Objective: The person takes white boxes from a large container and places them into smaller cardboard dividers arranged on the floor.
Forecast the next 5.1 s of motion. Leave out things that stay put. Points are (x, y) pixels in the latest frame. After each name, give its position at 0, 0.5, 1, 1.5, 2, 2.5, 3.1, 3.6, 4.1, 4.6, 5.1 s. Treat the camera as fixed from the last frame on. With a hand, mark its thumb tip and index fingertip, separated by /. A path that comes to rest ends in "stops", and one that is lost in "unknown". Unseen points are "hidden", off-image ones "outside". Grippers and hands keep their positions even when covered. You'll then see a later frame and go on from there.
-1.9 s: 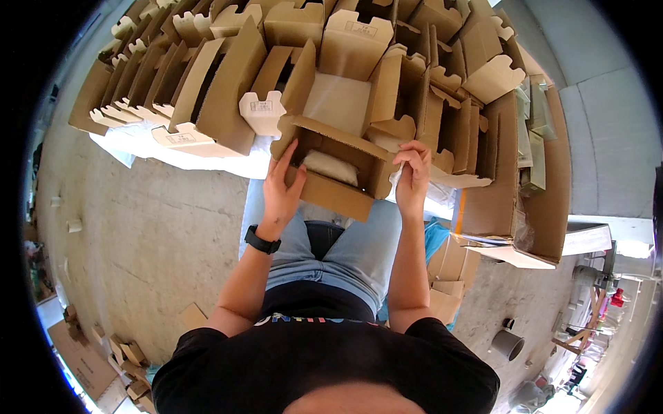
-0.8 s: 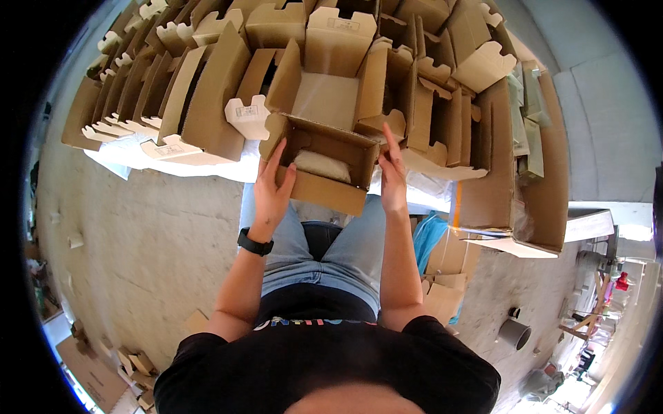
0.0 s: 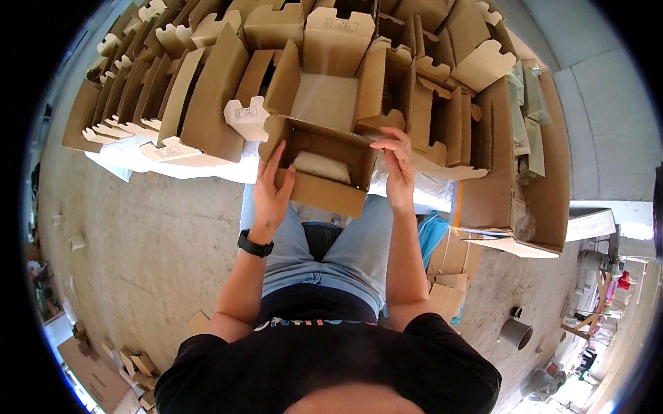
small brown cardboard box with white packet inside: (322, 165) (323, 158) (329, 155) (332, 155) (331, 153) (334, 149) (331, 151) stops
right hand: (385, 152)/(374, 146) (371, 155)/(379, 130) (381, 168)/(390, 129) (382, 167)/(391, 130) (386, 162)/(378, 134) (391, 162)/(382, 137) (390, 164)/(382, 139) (399, 161)/(378, 143) (399, 138)/(377, 130) (385, 164)/(390, 141) (379, 155)/(374, 132)

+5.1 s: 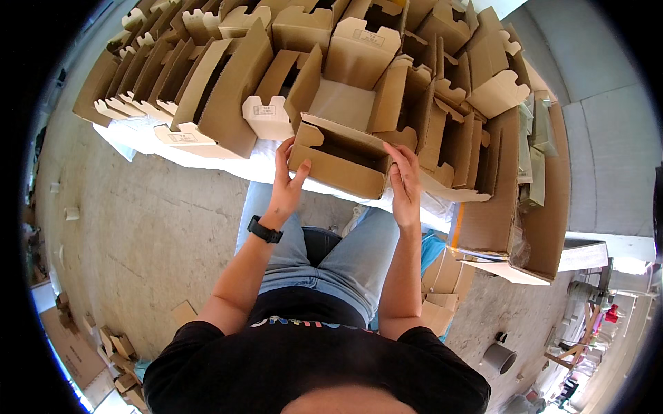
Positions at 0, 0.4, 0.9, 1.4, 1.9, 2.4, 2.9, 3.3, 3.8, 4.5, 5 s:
left hand: (308, 161)/(295, 139) (307, 161)/(295, 138) (307, 161)/(293, 138) (308, 161)/(294, 138) (308, 162)/(294, 140) (311, 163)/(290, 138) (315, 171)/(300, 146) stops
right hand: (389, 169)/(387, 147) (385, 167)/(389, 147) (382, 186)/(393, 164) (371, 187)/(394, 162) (371, 188)/(392, 157) (371, 186)/(386, 166) (377, 173)/(387, 164) (376, 173)/(386, 163) stops

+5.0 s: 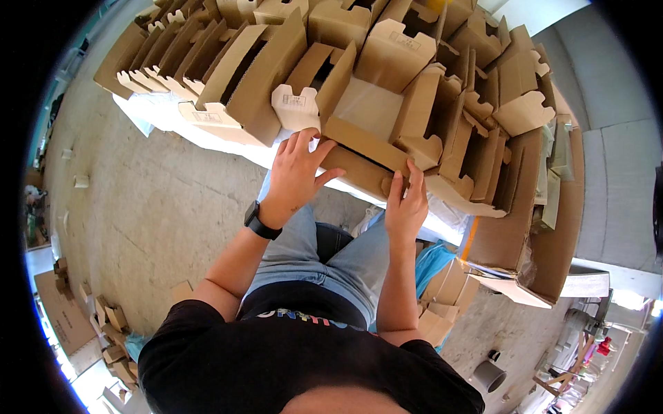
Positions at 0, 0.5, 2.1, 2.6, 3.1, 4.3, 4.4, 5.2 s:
small brown cardboard box with white packet inside: (363, 159) (362, 160) (362, 166) (360, 162) (355, 165) (371, 100) stops
small brown cardboard box with tabbed flaps: (313, 88) (313, 88) (313, 88) (313, 88) (313, 88) (314, 84) (313, 85) (336, 160)
left hand: (340, 172)/(330, 142) (338, 174)/(330, 144) (339, 209)/(331, 175) (329, 188)/(325, 152) (325, 121)/(309, 95) (310, 121)/(282, 89) (307, 123)/(279, 91) (295, 188)/(271, 155)
right hand: (400, 174)/(411, 164) (397, 177)/(409, 166) (379, 198)/(382, 174) (378, 191)/(378, 172) (372, 193)/(375, 175) (319, 127)/(337, 114) (324, 117)/(335, 109) (386, 170)/(380, 163)

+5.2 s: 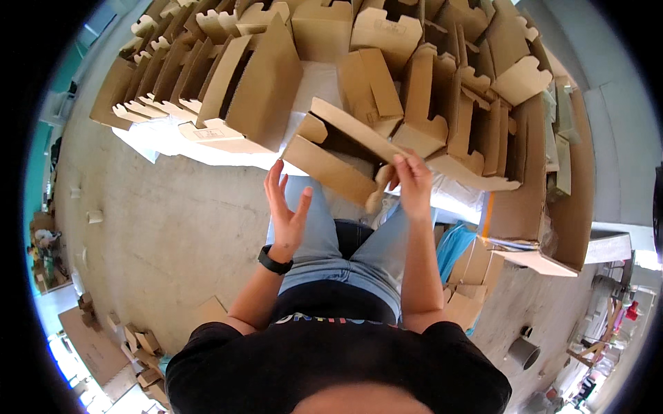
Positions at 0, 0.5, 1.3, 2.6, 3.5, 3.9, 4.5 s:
small brown cardboard box with tabbed flaps: (343, 154) (367, 167) (367, 175) (363, 173) (364, 174) (364, 172) (360, 180)
left hand: (307, 188)/(278, 160) (334, 186)/(315, 158) (342, 184)/(335, 157) (344, 183)/(321, 156) (338, 182)/(319, 163) (336, 178)/(320, 158) (322, 178)/(309, 171)
right hand: (394, 157)/(388, 151) (424, 169)/(425, 150) (404, 183)/(414, 161) (397, 182)/(409, 167) (398, 184)/(413, 165) (398, 183)/(413, 163) (409, 183)/(407, 164)

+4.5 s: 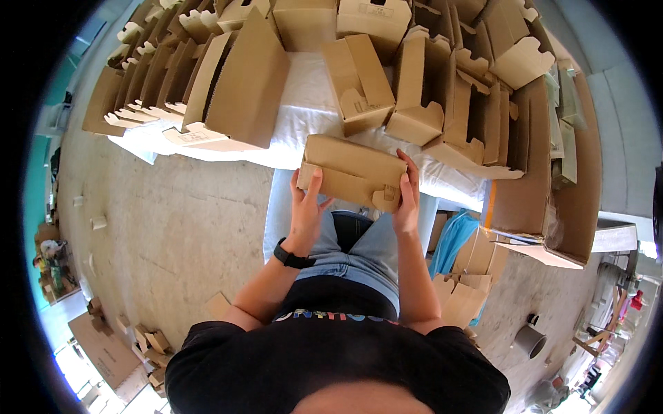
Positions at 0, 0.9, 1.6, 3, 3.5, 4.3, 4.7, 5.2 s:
small brown cardboard box with tabbed flaps: (352, 173) (314, 142) (303, 137) (353, 196) (351, 194) (339, 189) (349, 190) (345, 192)
left hand: (314, 172)/(302, 165) (342, 203)/(282, 180) (323, 181)/(264, 165) (340, 231)/(309, 170) (337, 231)/(308, 164) (322, 219)/(287, 155) (289, 177)/(313, 174) (293, 190)/(328, 193)
right hand: (406, 174)/(403, 154) (339, 198)/(343, 175) (323, 207)/(328, 176) (412, 182)/(399, 172) (381, 200)/(386, 168) (396, 197)/(396, 152) (429, 197)/(405, 154) (370, 190)/(393, 152)

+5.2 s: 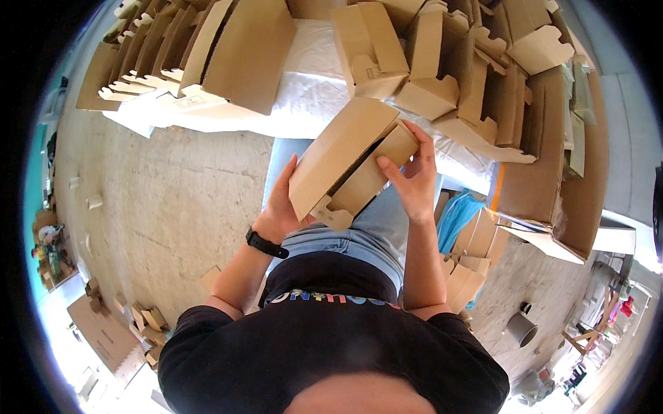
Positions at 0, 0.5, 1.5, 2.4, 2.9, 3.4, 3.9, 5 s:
small brown cardboard box with tabbed flaps: (351, 162) (377, 143) (367, 131) (366, 127) (367, 125) (367, 125) (365, 126) (360, 146)
left hand: (295, 159)/(332, 163) (305, 138)/(329, 132) (340, 148)/(309, 107) (339, 147)/(314, 106) (333, 144)/(321, 109) (330, 135)/(322, 113) (333, 143)/(320, 108) (297, 119)/(311, 111)
right hand: (378, 161)/(404, 124) (405, 152)/(430, 141) (394, 148)/(441, 120) (398, 143)/(410, 129) (399, 147)/(409, 129) (398, 144)/(410, 129) (397, 149)/(413, 127) (417, 141)/(414, 126)

